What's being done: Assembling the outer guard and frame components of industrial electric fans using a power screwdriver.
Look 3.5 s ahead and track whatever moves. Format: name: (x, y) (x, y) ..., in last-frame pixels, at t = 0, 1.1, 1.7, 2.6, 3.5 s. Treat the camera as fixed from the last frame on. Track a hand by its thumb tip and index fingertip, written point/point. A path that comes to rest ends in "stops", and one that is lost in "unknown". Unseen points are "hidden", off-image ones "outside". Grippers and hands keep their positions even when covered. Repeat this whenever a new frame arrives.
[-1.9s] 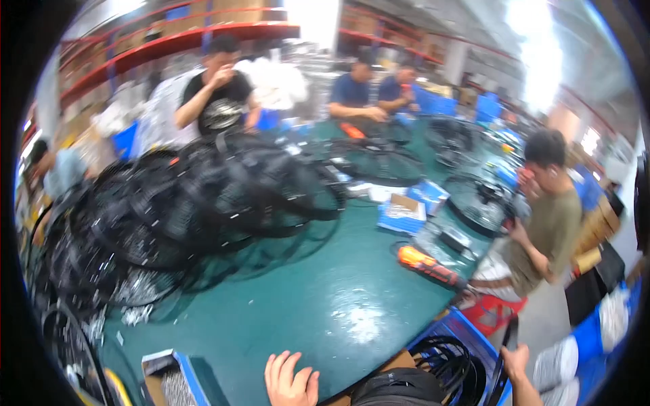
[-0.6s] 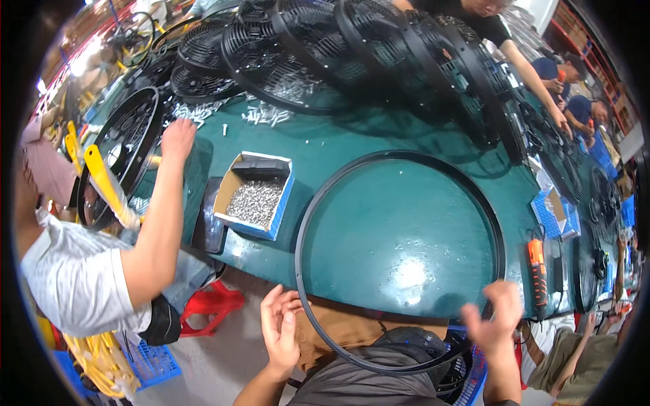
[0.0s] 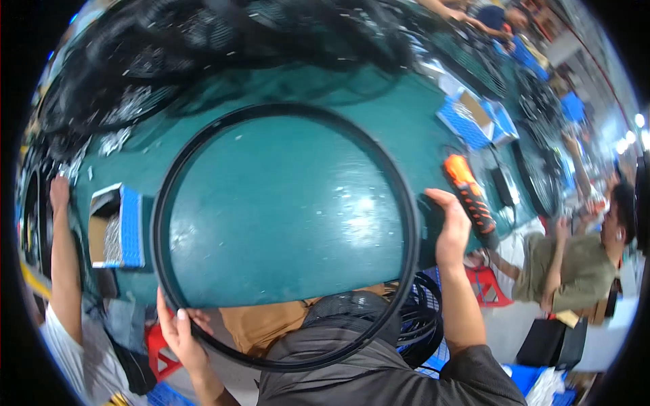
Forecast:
black fan rim ring: (284, 235) (266, 235) (263, 243) (260, 224) (265, 232)
left hand: (178, 308)/(159, 287) (128, 264)/(141, 250) (164, 322)/(146, 287) (158, 312)/(137, 274) (119, 291)/(113, 258)
right hand: (455, 202)/(433, 195) (447, 221)/(447, 213) (381, 301)/(376, 288) (407, 290)/(404, 271) (465, 230)/(458, 211)

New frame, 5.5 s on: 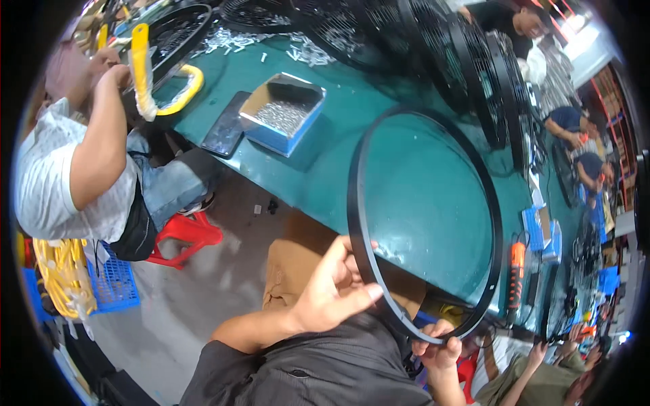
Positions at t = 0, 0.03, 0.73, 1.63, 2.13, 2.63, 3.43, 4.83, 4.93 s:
black fan rim ring: (425, 225) (426, 224) (449, 228) (402, 214) (423, 223) (417, 225) (419, 214) (423, 206) (423, 206)
left hand: (375, 284)/(372, 243) (379, 291)/(374, 246) (380, 357)/(383, 331) (357, 283)/(353, 274) (390, 314)/(388, 301) (356, 292)/(343, 285) (389, 155)/(403, 123) (509, 265)/(524, 240) (510, 266)/(525, 239)
right hand: (457, 343)/(434, 337) (457, 343)/(434, 336) (456, 347)/(436, 339) (457, 307)/(443, 305) (506, 284)/(502, 289) (502, 219)/(517, 207) (487, 219)/(503, 207) (568, 253)/(575, 258) (569, 251)/(576, 255)

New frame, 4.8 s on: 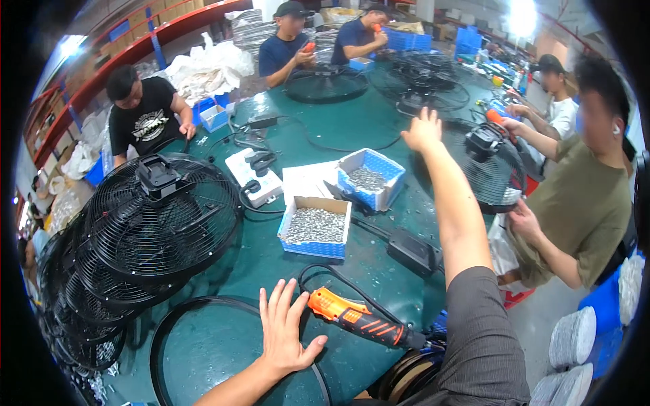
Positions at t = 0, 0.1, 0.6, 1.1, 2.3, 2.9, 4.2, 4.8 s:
black wire fan guard with motor housing: (427, 96) (427, 96) (427, 96) (416, 99) (383, 98) outside outside outside
left hand: (327, 336)/(305, 294) (328, 336)/(305, 293) (330, 337)/(306, 293) (331, 338)/(311, 294) (330, 335)/(310, 292) (313, 324)/(287, 288) outside outside
right hand: (404, 134)/(418, 120) (402, 130)/(415, 115) (400, 122)/(409, 107) (396, 124)/(405, 121) (392, 102)/(403, 96) outside outside/(176, 394) outside/(175, 380)

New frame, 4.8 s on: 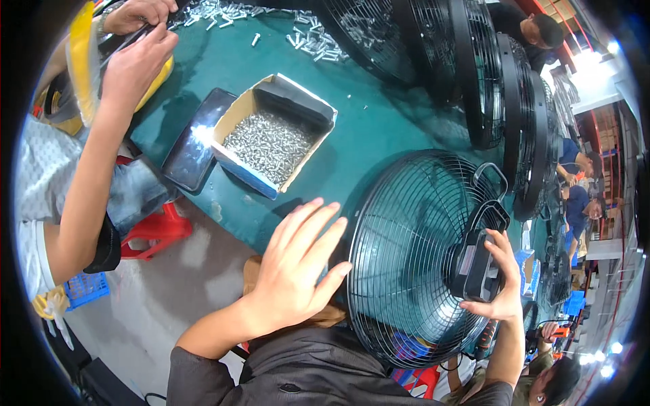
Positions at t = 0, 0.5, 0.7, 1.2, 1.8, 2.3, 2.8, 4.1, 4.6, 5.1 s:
black fan rim ring: (421, 259) (416, 260) (420, 261) (378, 260) (387, 247) (384, 243) (379, 241) (388, 241) stops
black wire fan guard with motor housing: (432, 259) (427, 253) (431, 259) (414, 268) (442, 265) (428, 260) (417, 255) (427, 256) (430, 258) (439, 261)
left hand: (340, 266)/(339, 225) (353, 256)/(357, 213) (384, 262)/(374, 203) (327, 225)/(321, 165) (323, 206)/(321, 149) (293, 168)/(292, 121) (281, 162)/(277, 116) (312, 182)/(303, 128) (325, 196)/(316, 132) (344, 215)/(330, 145)
right hand: (464, 304)/(488, 243) (517, 279)/(525, 254) (516, 294)/(509, 276) (494, 325)/(486, 301) (476, 322)/(486, 294) (464, 336)/(488, 297) (445, 340)/(483, 295) (440, 344)/(488, 297) (431, 349)/(483, 295) (431, 352)/(484, 298)

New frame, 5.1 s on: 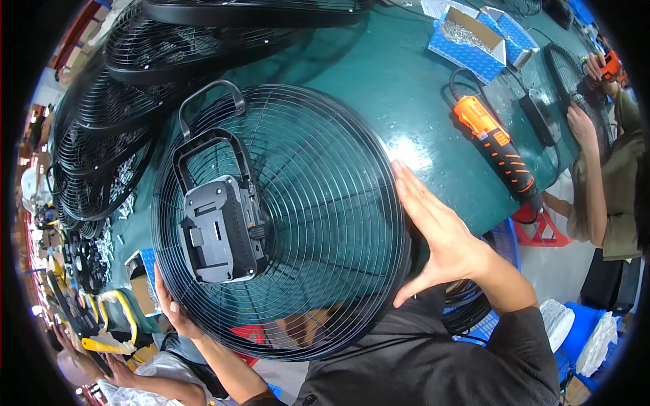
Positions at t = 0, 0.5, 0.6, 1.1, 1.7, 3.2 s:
left hand: (172, 303)/(158, 262) (176, 304)/(155, 263) (174, 306)/(154, 264) (170, 299)/(160, 265) (163, 289)/(153, 250) (170, 297)/(151, 263)
right hand: (401, 299)/(400, 178) (401, 297)/(399, 177) (401, 298)/(401, 178) (402, 292)/(397, 174) (399, 305)/(407, 187) (433, 248)/(454, 162)

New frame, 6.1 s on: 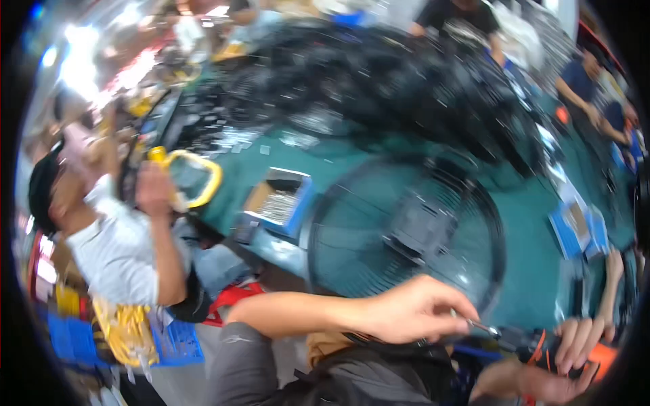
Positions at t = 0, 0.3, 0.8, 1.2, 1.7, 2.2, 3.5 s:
orange and black power screwdriver: (561, 352) (575, 328) (561, 280) (549, 275) (529, 273) (529, 270) (564, 314)
small silver screw: (470, 322) (508, 310) (502, 299) hidden hidden hidden hidden
left hand: (460, 326)/(468, 318) (497, 311)/(504, 303) (498, 285)/(504, 291) (494, 284)/(495, 286) (495, 287)/(498, 288) (492, 283)/(496, 284) (375, 344)/(374, 296)

